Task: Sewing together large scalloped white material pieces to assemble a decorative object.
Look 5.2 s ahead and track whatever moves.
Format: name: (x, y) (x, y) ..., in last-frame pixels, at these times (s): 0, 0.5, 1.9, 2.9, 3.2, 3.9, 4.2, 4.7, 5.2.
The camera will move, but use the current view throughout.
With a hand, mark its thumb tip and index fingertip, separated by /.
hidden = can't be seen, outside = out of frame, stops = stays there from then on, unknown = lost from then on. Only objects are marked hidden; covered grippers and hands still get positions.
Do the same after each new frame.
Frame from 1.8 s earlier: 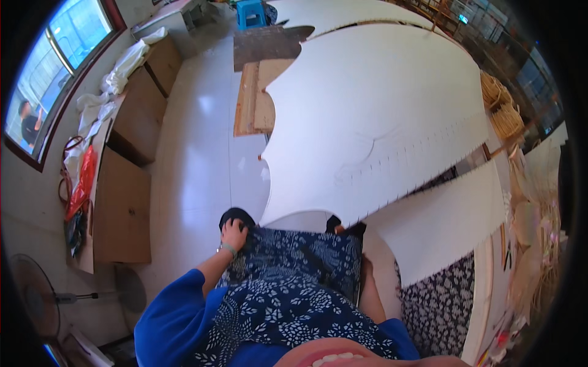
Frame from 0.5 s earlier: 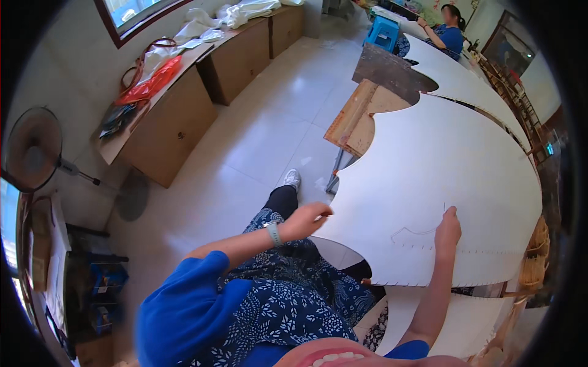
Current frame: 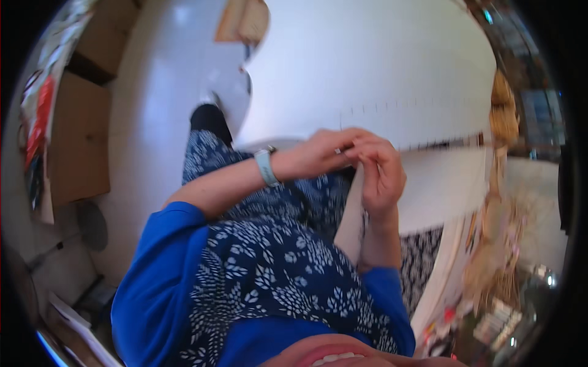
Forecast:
needle with dark thread: (347, 150) (385, 178) (347, 121) (340, 123) (350, 125) (350, 125) (348, 123) (358, 122) (356, 121)
left hand: (356, 157)/(368, 142) (324, 150)/(337, 138) (329, 139)/(341, 122) (325, 138)/(340, 121) (323, 138)/(341, 119) (319, 134)/(342, 116) (315, 134)/(338, 117) (314, 137)/(338, 122) (321, 134)/(337, 116)
right hand: (363, 151)/(362, 151) (381, 188)/(381, 182) (360, 119)/(354, 117) (346, 122)/(345, 118) (410, 144)/(407, 141) (347, 130)/(338, 119) (346, 125)/(331, 113) (347, 136)/(336, 122) (341, 136)/(339, 127)

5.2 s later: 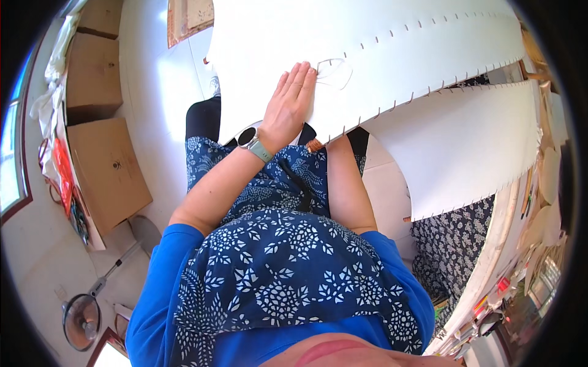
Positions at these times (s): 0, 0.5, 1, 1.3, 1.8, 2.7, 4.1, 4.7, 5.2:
needle with dark thread: (331, 71) (309, 50) (308, 51) (313, 61) (340, 156) hidden (311, 70) (309, 68) (280, 66)
left hand: (300, 99)/(311, 70) (294, 93)/(307, 61) (295, 92)/(308, 61) (288, 94)/(303, 65) (292, 94)/(307, 68) (288, 100)/(300, 71) (294, 97)/(302, 70) (292, 97)/(303, 69) (296, 92)/(305, 64)
right hand: (329, 93)/(329, 80) (345, 112)/(345, 104) (370, 90)/(368, 78) (388, 122)/(383, 115) (373, 159)/(365, 155) (329, 99)/(328, 91) (342, 97)/(340, 90) (355, 101)/(351, 93) (314, 66)/(310, 59)

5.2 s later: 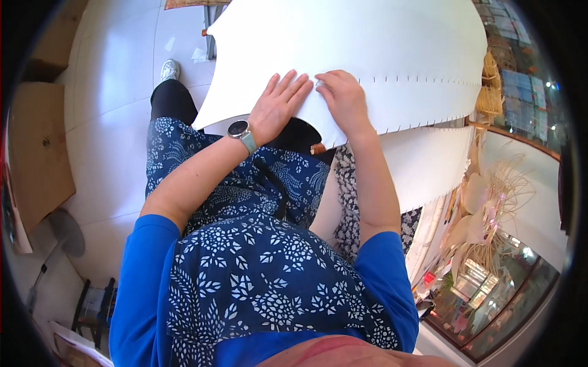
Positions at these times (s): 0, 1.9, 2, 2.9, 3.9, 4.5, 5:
needle with dark thread: (317, 81) (329, 149) (330, 152) (324, 89) (320, 86) (325, 90) (324, 82)
right hand: (323, 85)/(322, 78) (348, 156)/(339, 150) (347, 160)/(339, 154) (337, 88)/(328, 86) (327, 83)/(322, 79) (361, 153)/(356, 153) (330, 99)/(317, 81)

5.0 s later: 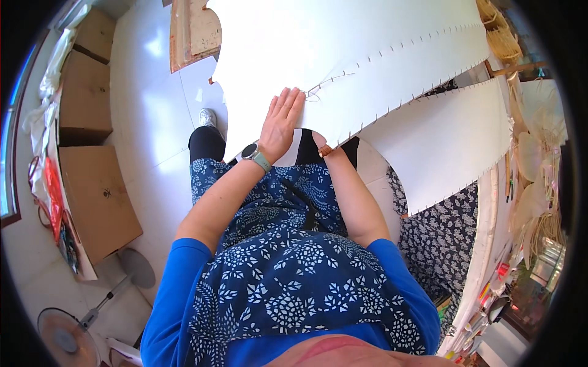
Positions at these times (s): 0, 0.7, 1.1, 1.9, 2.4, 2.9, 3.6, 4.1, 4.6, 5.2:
needle with dark thread: (318, 88) (303, 85) (357, 135) (337, 145) (324, 151) hidden hidden hidden hidden (305, 97)
right hand: (334, 101)/(320, 90) (320, 141)/(317, 135) (362, 140)/(360, 136) (377, 117)/(370, 110) (361, 146)/(355, 143) (312, 112)/(315, 103) (316, 108)/(319, 99) (319, 107)/(321, 99) (323, 109)/(324, 101) (329, 111)/(327, 102)

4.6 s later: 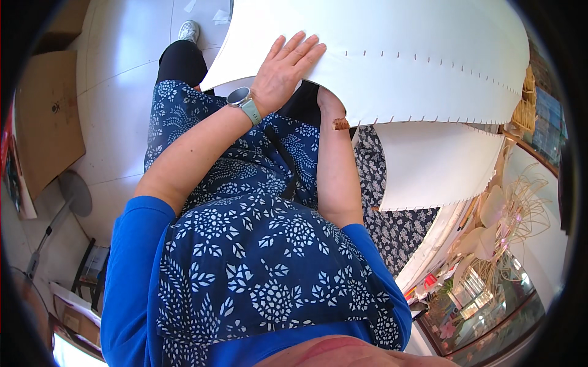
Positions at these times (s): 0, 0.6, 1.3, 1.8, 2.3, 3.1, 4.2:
needle with dark thread: hidden (330, 51) (324, 43) (318, 37) (315, 35) (330, 78) (343, 50)
right hand: (340, 71)/(341, 61) (347, 76)/(345, 65) (346, 58)/(344, 48) (319, 52)/(322, 49) (322, 37)/(319, 34) (328, 94)/(316, 88) (361, 60)/(361, 56)

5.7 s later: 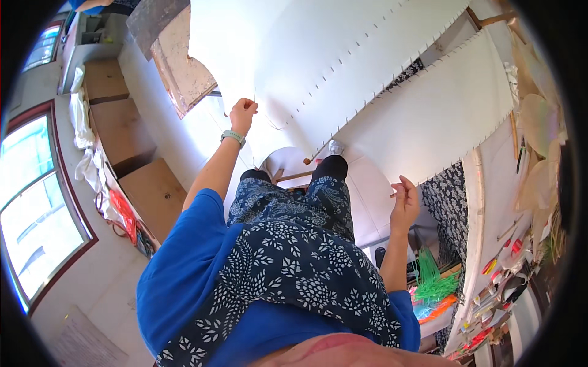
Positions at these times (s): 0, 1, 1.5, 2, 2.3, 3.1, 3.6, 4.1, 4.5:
small white glue bottle: (477, 301) (477, 301) (477, 301) (477, 301) (477, 301) (471, 297) (339, 331) (250, 334) (199, 325)
left hand: (255, 103)/(253, 104) (256, 101)/(254, 100) (248, 106)/(246, 95) (423, 209)/(433, 203) (455, 217)/(462, 213) (428, 268)/(437, 261) (342, 314)/(344, 308) (253, 322)/(250, 317) (204, 315)/(203, 311)
right hand: (398, 186)/(399, 178) (378, 198)/(378, 191) (407, 243)/(410, 237) (459, 278)/(460, 275) (467, 291)/(466, 294) (468, 283)/(470, 284) (356, 318)/(352, 316) outside outside

